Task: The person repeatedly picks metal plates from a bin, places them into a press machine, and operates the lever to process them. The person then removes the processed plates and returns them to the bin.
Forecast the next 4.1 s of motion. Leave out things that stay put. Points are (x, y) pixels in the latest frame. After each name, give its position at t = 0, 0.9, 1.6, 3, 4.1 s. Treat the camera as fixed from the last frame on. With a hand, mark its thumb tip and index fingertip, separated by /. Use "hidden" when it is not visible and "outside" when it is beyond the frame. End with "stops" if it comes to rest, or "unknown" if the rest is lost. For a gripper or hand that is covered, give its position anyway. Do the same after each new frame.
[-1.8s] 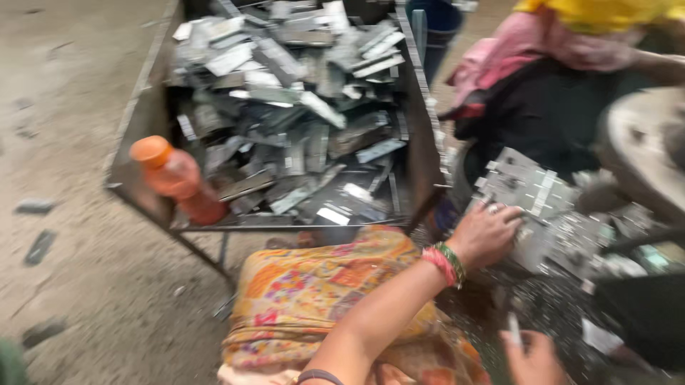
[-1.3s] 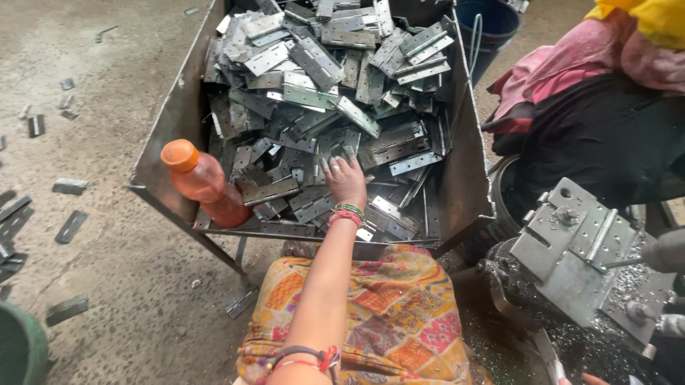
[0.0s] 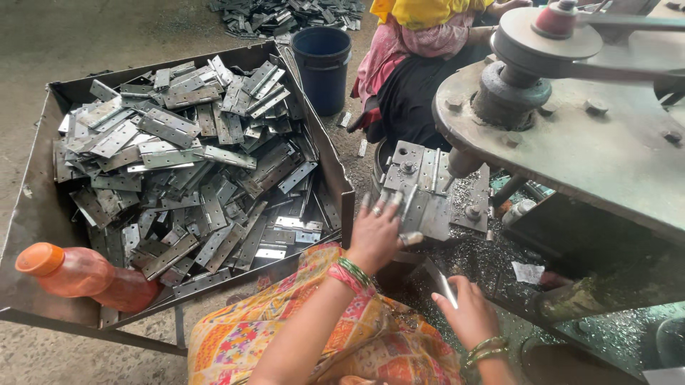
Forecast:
metal press lever: (441, 283) (441, 287) (431, 300) (438, 290) (432, 305)
steel hinge plate: (409, 207) (434, 194) (436, 181) (427, 202) (433, 195)
left hand: (416, 238)/(397, 216) (427, 218)/(425, 207) (430, 219)/(426, 210) (436, 216)/(435, 206) (425, 218)/(423, 207)
right hand: (435, 296)/(452, 284) (435, 320)/(454, 315) (429, 322)/(449, 315) (456, 289)/(478, 277) (430, 325)/(450, 318)

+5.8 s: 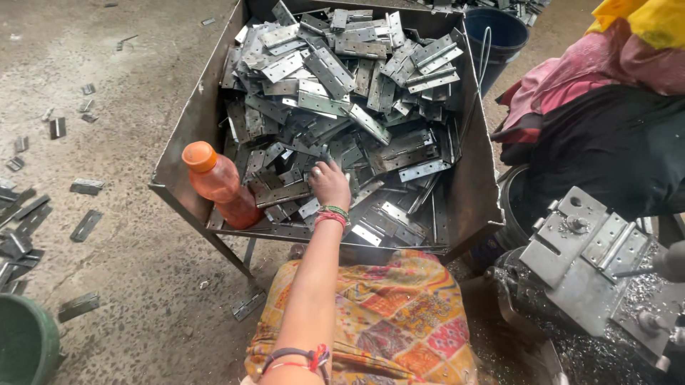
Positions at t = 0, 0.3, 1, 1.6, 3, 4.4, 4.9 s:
metal press lever: hidden (565, 369) (563, 380) (538, 368) (540, 364) (574, 370) (553, 368)
steel hinge plate: (324, 160) (362, 164) (602, 299) (604, 288) (624, 261) (600, 267) (606, 279)
left hand: (346, 172)/(331, 162) (360, 174)/(352, 159) (581, 323)/(580, 296) (573, 302)/(578, 282) (586, 285)/(587, 274) (574, 284)/(580, 265) (595, 305)/(580, 289)

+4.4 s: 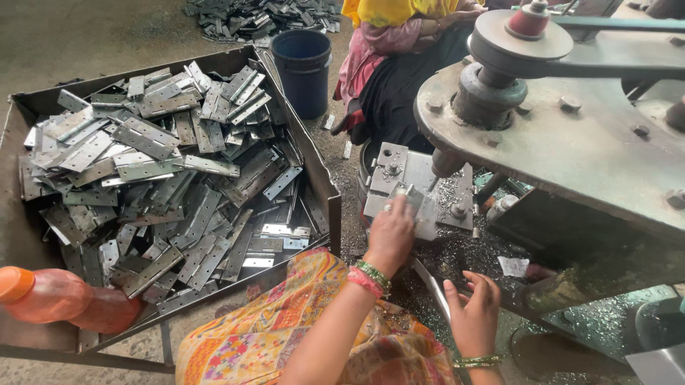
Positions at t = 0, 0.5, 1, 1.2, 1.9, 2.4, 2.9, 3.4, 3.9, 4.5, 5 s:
metal press lever: (431, 287) (429, 292) (432, 291) (424, 305) (431, 283) (433, 290) (427, 299) (423, 298) (427, 302) (440, 275) (449, 277)
steel hinge plate: (408, 200) (412, 208) (420, 208) (406, 178) (412, 198) (421, 198) (420, 196) (420, 178) (424, 172) stops
left hand: (404, 221)/(401, 204) (419, 230)/(408, 223) (420, 234)/(413, 219) (394, 213)/(391, 203) (407, 209)/(393, 195) (417, 221)/(415, 209) (418, 224)/(414, 211) (418, 211)/(417, 205) (417, 205)/(416, 202) (292, 226)/(284, 213) (193, 266)/(180, 248)
right hand: (446, 283)/(466, 272) (424, 304)/(444, 293) (421, 313)/(445, 306) (421, 329)/(437, 322) (418, 311)/(447, 306) (424, 317)/(448, 311) (426, 322)/(442, 319) (419, 323)/(440, 318) (424, 323)/(443, 317) (454, 284)/(473, 271) (459, 279)/(477, 272)

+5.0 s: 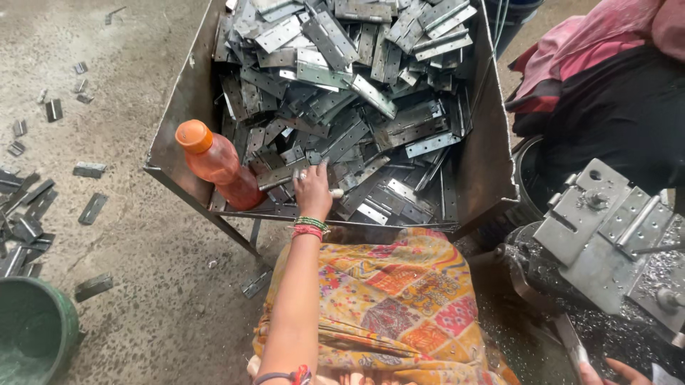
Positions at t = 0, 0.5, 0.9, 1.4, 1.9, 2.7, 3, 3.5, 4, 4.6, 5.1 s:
metal press lever: (570, 340) (572, 337) (576, 340) (527, 346) (531, 351) (551, 331) (530, 347) (594, 354) (573, 352) (538, 351) (523, 344)
steel hinge plate: (326, 176) (506, 182) (631, 277) (631, 263) (633, 253) (650, 227) (652, 221) (639, 294) (606, 257) (616, 269) (616, 265)
left hand: (328, 188)/(325, 167) (475, 196)/(480, 188) (596, 307)/(591, 262) (589, 286)/(586, 263) (595, 268)/(595, 254) (601, 256)/(597, 248) (608, 251)/(598, 246) (595, 303)/(606, 294) (591, 272)/(596, 252) (596, 293)/(589, 267) (587, 281)/(588, 264)
right hand: (586, 351)/(612, 357) (580, 360)/(606, 356) (577, 357)/(603, 354) (514, 364)/(541, 364) (518, 368)/(539, 373) (526, 357)/(551, 370) (514, 364)/(534, 370) (616, 360)/(658, 365) (590, 360)/(626, 363) (522, 363)/(550, 363) (514, 363)/(537, 365)

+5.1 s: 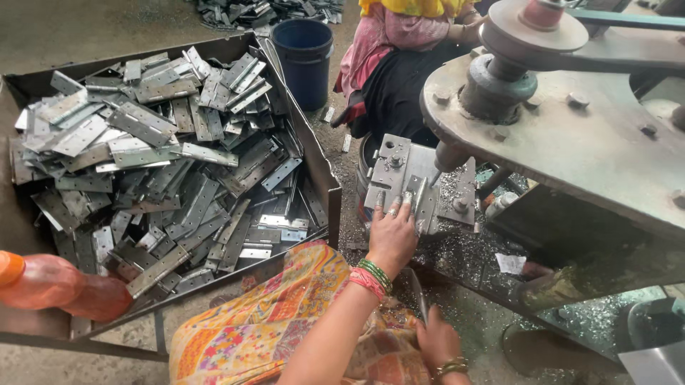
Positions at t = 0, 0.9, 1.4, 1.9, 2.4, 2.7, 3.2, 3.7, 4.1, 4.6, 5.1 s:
metal press lever: (420, 297) (428, 290) (423, 302) (442, 269) (441, 276) (440, 282) (430, 280) (426, 284) (428, 282) (428, 283) (423, 298)
steel hinge plate: (421, 203) (425, 182) (424, 170) stops
steel hinge plate: hidden hidden hidden (207, 245) (204, 226) (202, 219) (192, 241) (387, 193) (414, 212) stops
left hand: (412, 225)/(409, 212) (420, 208)/(418, 197) (417, 203)/(415, 195) (297, 229)/(292, 218) (220, 221)/(220, 220) (228, 221)/(221, 211) (242, 231)/(245, 223) (394, 221)/(402, 197) (419, 253)/(407, 228) (418, 234)/(411, 217) (413, 231)/(410, 217)
right hand: (420, 317)/(436, 308) (417, 317)/(440, 310) (420, 321)/(441, 312) (449, 285)/(468, 275) (446, 285)/(465, 275) (444, 290)/(459, 280) (436, 300)/(448, 286) (427, 298)/(440, 286) (417, 300)/(440, 288) (421, 295)/(442, 282) (422, 321)/(441, 310)

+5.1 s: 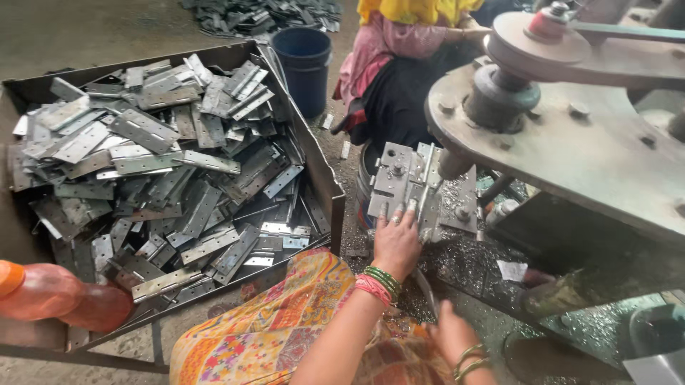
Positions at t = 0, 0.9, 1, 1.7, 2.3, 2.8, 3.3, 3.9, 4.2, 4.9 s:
metal press lever: (426, 293) (424, 296) (424, 295) (427, 290) (435, 276) (432, 280) (427, 273) (432, 277) (427, 290) (430, 287)
steel hinge plate: (423, 206) (422, 189) (418, 191) (425, 164) (425, 216) (398, 198) (420, 205) (425, 183) (425, 187) (424, 168)
left hand: (417, 226)/(414, 213) (417, 213)/(414, 204) (416, 216)/(414, 206) (421, 190)/(417, 189) (415, 243)/(415, 226) (429, 209)/(427, 199) (422, 228)/(411, 211) (426, 202)/(418, 193) (417, 215)/(416, 205) (418, 200)/(417, 193)
right hand: (426, 315)/(444, 304) (422, 322)/(440, 313) (422, 317)/(442, 311) (423, 309)/(441, 306) (441, 276)/(461, 262) (445, 278)/(466, 265) (435, 284)/(453, 270) (426, 310)/(446, 303) (422, 321)/(444, 310) (426, 313)/(446, 310)

